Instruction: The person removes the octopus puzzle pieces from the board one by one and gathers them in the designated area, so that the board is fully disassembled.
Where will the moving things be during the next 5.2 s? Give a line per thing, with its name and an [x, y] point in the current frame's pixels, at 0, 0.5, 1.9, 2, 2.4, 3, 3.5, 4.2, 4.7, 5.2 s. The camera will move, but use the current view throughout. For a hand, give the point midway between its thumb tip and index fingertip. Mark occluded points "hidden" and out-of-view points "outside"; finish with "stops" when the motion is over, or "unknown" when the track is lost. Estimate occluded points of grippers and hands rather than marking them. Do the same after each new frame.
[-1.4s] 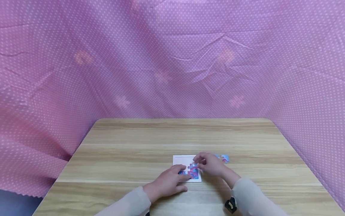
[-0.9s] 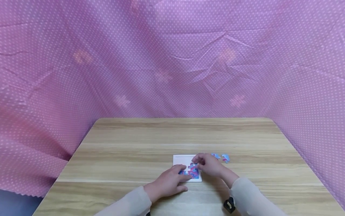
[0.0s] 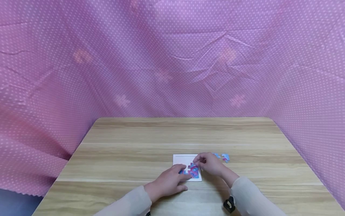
blue and pink puzzle edge piece: [194, 166] [201, 160] [227, 170] stops
left hand: [188, 182] [188, 181] [187, 183] [187, 183] [187, 184] [183, 179] [173, 171] stops
right hand: [193, 163] [200, 157] [226, 166] [226, 166] [225, 165] [205, 161] [188, 161] [177, 167] [176, 170] [177, 167]

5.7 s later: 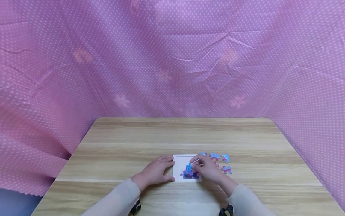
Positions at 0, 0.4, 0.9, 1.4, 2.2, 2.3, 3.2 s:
blue puzzle corner piece: [189, 170] [199, 172] [205, 180] [207, 184] [205, 187] hidden hidden
right hand: [189, 164] [198, 167] [204, 175] [206, 178] [189, 174] [187, 175] [184, 177]

